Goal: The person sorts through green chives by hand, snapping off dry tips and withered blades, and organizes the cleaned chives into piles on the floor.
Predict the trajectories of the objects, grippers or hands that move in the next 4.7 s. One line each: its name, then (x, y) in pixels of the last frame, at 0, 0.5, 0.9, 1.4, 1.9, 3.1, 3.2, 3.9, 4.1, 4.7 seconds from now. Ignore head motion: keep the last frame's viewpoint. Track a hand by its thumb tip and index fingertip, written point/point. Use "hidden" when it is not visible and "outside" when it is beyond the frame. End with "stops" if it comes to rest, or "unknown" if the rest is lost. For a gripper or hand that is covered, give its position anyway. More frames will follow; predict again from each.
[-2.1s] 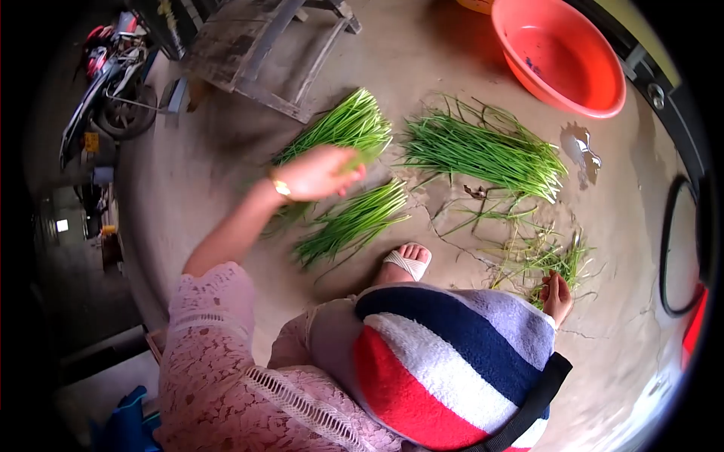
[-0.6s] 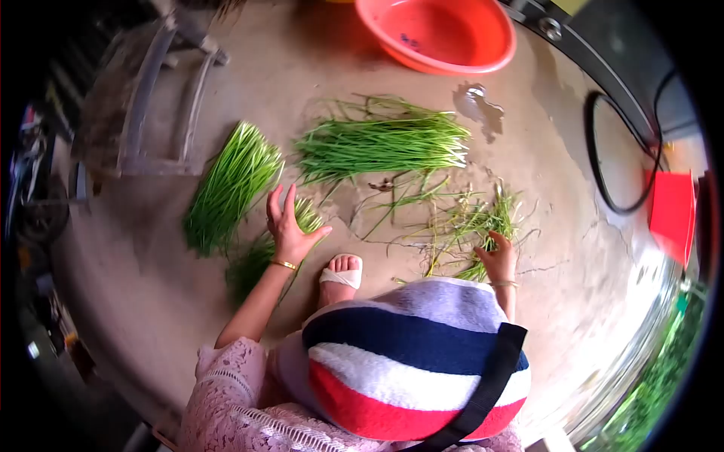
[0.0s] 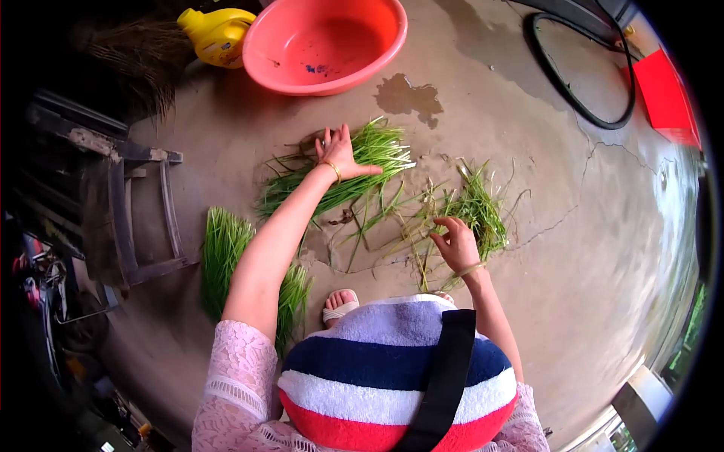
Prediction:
large pile of unsorted chives: (339, 172) (361, 203) (390, 222) stops
small handful of green chives: hidden hidden hidden (379, 175) (381, 193) (367, 170) (355, 170) (362, 192) (382, 202) (336, 180)
left hand: (377, 170)/(343, 120) (378, 244)/(387, 211) (380, 237)/(377, 233) (376, 174)/(377, 171) (375, 190)/(384, 177) (376, 172)/(372, 167) (366, 171)/(362, 168) (382, 198)/(377, 183) (395, 210)/(392, 198) (353, 180)/(353, 176)
right hand: (434, 236)/(438, 222) (432, 228)/(435, 218) (438, 200)/(442, 200) (440, 213)/(444, 213) (416, 206)/(418, 192) (413, 242)/(414, 236) (415, 239)/(416, 235) (402, 212)/(403, 190) (409, 210)/(410, 207) (453, 221)/(461, 220)

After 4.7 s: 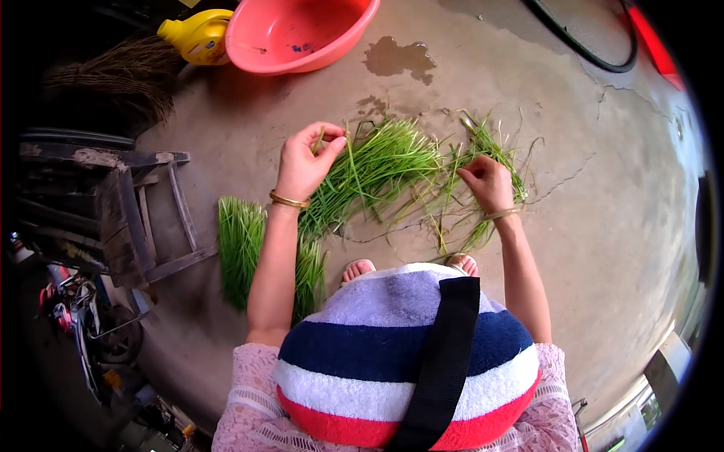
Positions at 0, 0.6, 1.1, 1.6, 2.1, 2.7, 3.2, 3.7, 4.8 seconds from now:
small handful of green chives: (325, 144) (360, 158) (365, 159) (289, 151) (233, 161) (354, 161) (325, 161) (363, 157) (278, 158)
left hand: (341, 141)/(342, 136) (374, 160)/(373, 158) (381, 162)/(378, 156) (269, 124)/(266, 120) (200, 147)/(206, 138) (368, 161)/(372, 157) (327, 163)/(323, 165) (369, 158)/(373, 150) (279, 134)/(283, 131)
right hand: (460, 173)/(469, 172) (390, 163)/(392, 163) (392, 167)/(396, 166) (435, 167)/(438, 166) (476, 163)/(472, 161) (379, 180)/(384, 180) (475, 177)/(487, 161) (431, 154)/(432, 149) (431, 150)/(436, 135)

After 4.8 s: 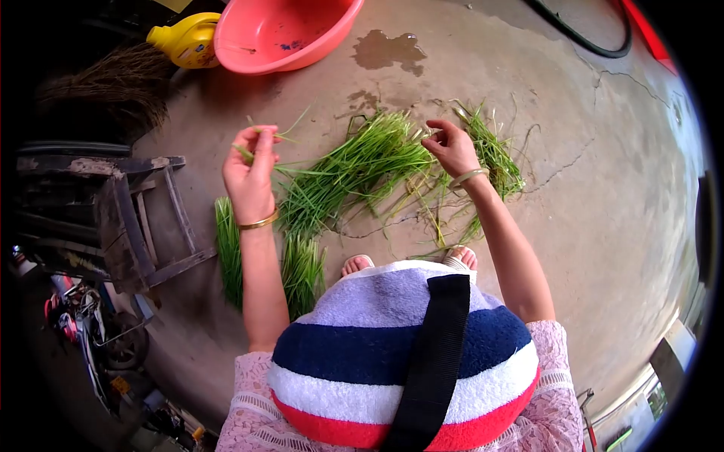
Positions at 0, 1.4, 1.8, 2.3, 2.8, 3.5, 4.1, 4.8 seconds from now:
small handful of green chives: (266, 156) (389, 159) (370, 163) (326, 152) (375, 153) (362, 154) (269, 176) (392, 155)
left hand: (265, 132)/(270, 129) (400, 162)/(397, 154) (379, 164)/(377, 160) (346, 142)/(345, 137) (389, 157)/(382, 151) (384, 150)/(379, 142) (252, 146)/(276, 142) (401, 162)/(400, 147)
right hand: (423, 142)/(429, 126) (418, 144)/(419, 145) (401, 160)/(398, 153) (468, 126)/(465, 123) (398, 147)/(400, 146) (416, 152)/(420, 151) (450, 159)/(448, 143) (426, 155)/(426, 150)

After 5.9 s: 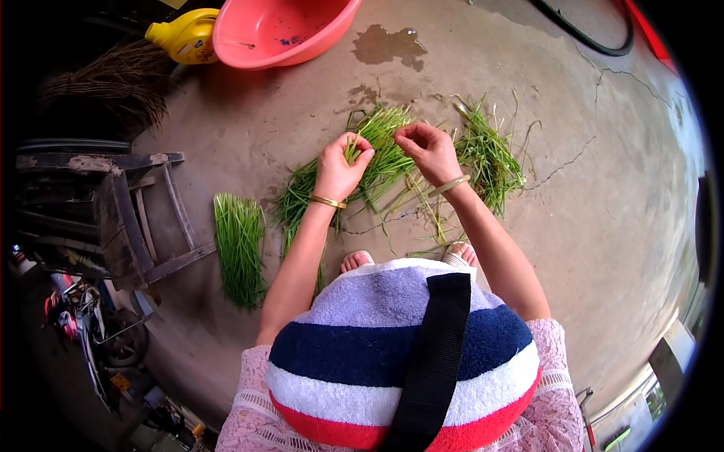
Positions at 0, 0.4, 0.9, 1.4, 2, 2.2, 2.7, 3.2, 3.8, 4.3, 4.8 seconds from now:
small handful of green chives: (353, 150) (357, 149) (320, 145) (298, 144) (355, 152) (354, 152) (352, 151) (365, 156) (282, 157) (259, 172) (270, 175)
left hand: (371, 151)/(365, 150) (377, 148)/(373, 140) (341, 132)/(340, 133) (315, 123)/(315, 122) (376, 148)/(378, 141) (377, 152)/(378, 141) (372, 146)/(367, 139) (386, 153)/(381, 150) (280, 132)/(274, 130) (231, 149)/(251, 141) (264, 150)/(274, 139)
right hand: (396, 141)/(396, 136) (388, 149)/(389, 145) (402, 153)/(402, 153) (434, 156)/(436, 144) (385, 154)/(392, 152) (388, 158)/(392, 153) (398, 155)/(399, 153) (397, 156)/(398, 153) (462, 178)/(458, 175) (439, 163)/(442, 152) (433, 158)/(438, 154)

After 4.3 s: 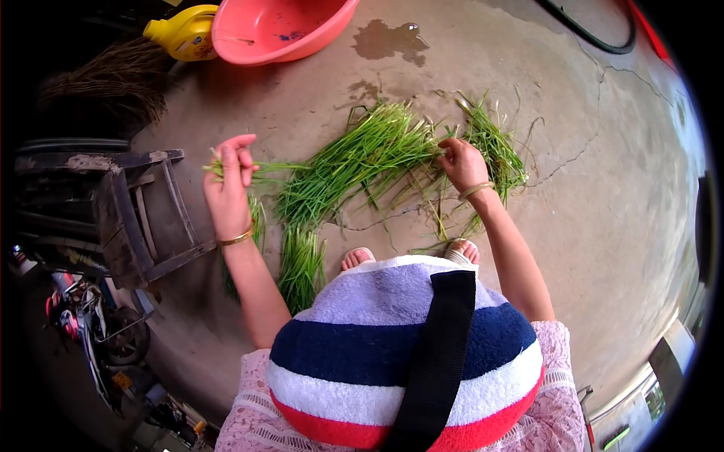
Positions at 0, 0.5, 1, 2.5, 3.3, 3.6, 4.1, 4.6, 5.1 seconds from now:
small handful of green chives: (258, 169) (269, 172) (308, 153) (377, 155) (373, 154) (388, 155) (299, 151) (233, 181) (224, 183)
left hand: (229, 146)/(249, 138) (262, 147)/(273, 135) (321, 138)/(332, 139) (395, 156)/(391, 154) (386, 152)/(379, 148) (389, 160)/(388, 148) (318, 141)/(317, 135) (197, 163)/(196, 158) (179, 171)/(185, 163)
right hand: (441, 159)/(443, 148) (435, 154)/(439, 150) (484, 141)/(485, 139) (454, 138)/(453, 139) (433, 138)/(432, 140) (405, 155)/(406, 144) (454, 131)/(456, 137) (459, 150)/(461, 148) (408, 170)/(406, 152)

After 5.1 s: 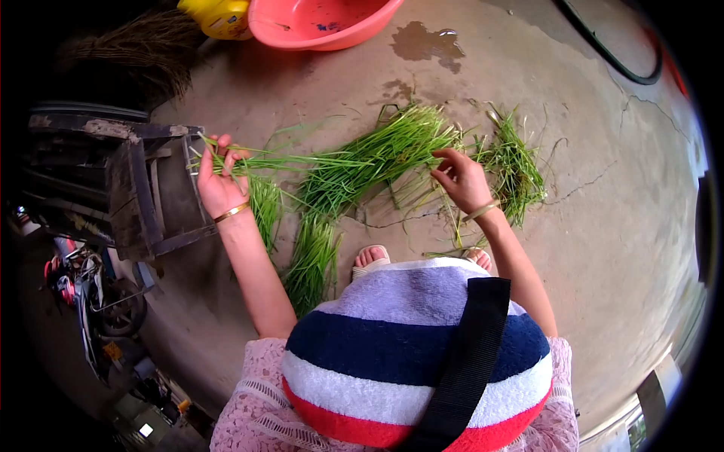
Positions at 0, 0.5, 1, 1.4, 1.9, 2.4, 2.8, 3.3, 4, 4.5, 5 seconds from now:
small handful of green chives: (251, 164) (285, 153) (374, 159) (403, 160) (354, 143) (275, 160) (382, 148) (402, 152) (238, 173) (279, 172) (381, 149)
left hand: (205, 146)/(213, 138) (299, 134)/(310, 137) (383, 148)/(387, 150) (413, 159)/(415, 155) (384, 131)/(387, 130) (250, 125)/(268, 127) (399, 148)/(401, 146) (413, 161)/(407, 154) (196, 160)/(204, 140) (266, 139)/(285, 143) (397, 143)/(400, 145)
right hand: (436, 174)/(436, 156) (459, 155)/(456, 144) (465, 153)/(463, 148) (476, 162)/(476, 157) (475, 138)/(474, 134) (468, 161)/(467, 157) (467, 171)/(468, 166) (482, 163)/(479, 153) (488, 163)/(490, 151) (467, 154)/(462, 149) (493, 148)/(495, 147)

